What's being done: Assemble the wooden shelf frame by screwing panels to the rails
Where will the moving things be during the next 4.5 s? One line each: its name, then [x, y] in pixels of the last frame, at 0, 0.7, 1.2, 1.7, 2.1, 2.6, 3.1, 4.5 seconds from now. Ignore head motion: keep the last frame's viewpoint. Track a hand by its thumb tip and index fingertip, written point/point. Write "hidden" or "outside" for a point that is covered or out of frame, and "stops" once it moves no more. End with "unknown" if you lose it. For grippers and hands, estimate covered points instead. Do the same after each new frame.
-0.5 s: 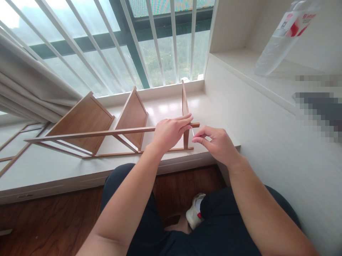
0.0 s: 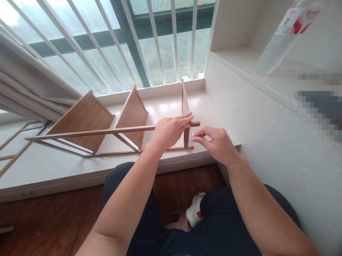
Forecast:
small metal hex key: [192, 132] [192, 133] [192, 132] [194, 132] [193, 133] [193, 132] [193, 133] [189, 143]
right hand: [191, 138]/[195, 142] [192, 138]/[195, 142] [192, 138]/[196, 142] [193, 136]/[197, 140] [193, 138]/[197, 141] [192, 137]/[196, 141] [193, 139]/[196, 142] [190, 136]/[184, 141]

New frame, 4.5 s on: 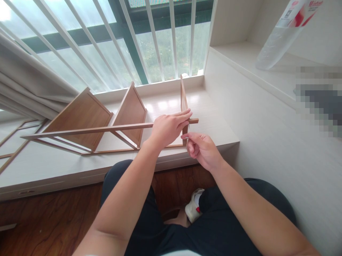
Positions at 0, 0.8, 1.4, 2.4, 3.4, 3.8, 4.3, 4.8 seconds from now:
small metal hex key: [187, 140] [190, 132] [190, 134] [193, 130] stops
right hand: [188, 133]/[182, 139] [192, 135]/[189, 145] [186, 139]/[183, 137] [193, 132]/[190, 132] [195, 130]/[191, 128] [195, 132]/[190, 129] [190, 133]/[186, 123] [190, 133]/[187, 121]

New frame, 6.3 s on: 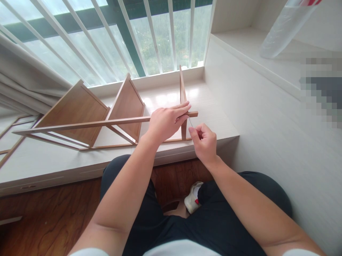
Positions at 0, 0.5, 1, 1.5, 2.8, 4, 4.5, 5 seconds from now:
right hand: [190, 129]/[197, 139] [190, 127]/[187, 138] [188, 130]/[194, 130] [188, 134]/[191, 127] [192, 129]/[191, 129] [190, 129]/[189, 136] [190, 127]/[190, 136] [193, 129]/[193, 135]

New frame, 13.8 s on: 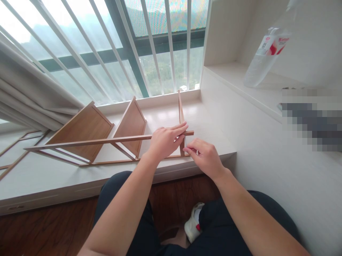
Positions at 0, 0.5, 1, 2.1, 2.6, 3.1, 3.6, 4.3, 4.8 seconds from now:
right hand: [186, 148]/[189, 154] [185, 148]/[188, 154] [186, 148]/[189, 154] [184, 147]/[190, 154] [184, 147]/[189, 153] [185, 146]/[190, 155] [183, 145]/[180, 156] [180, 151]/[186, 161] [184, 149]/[188, 156]

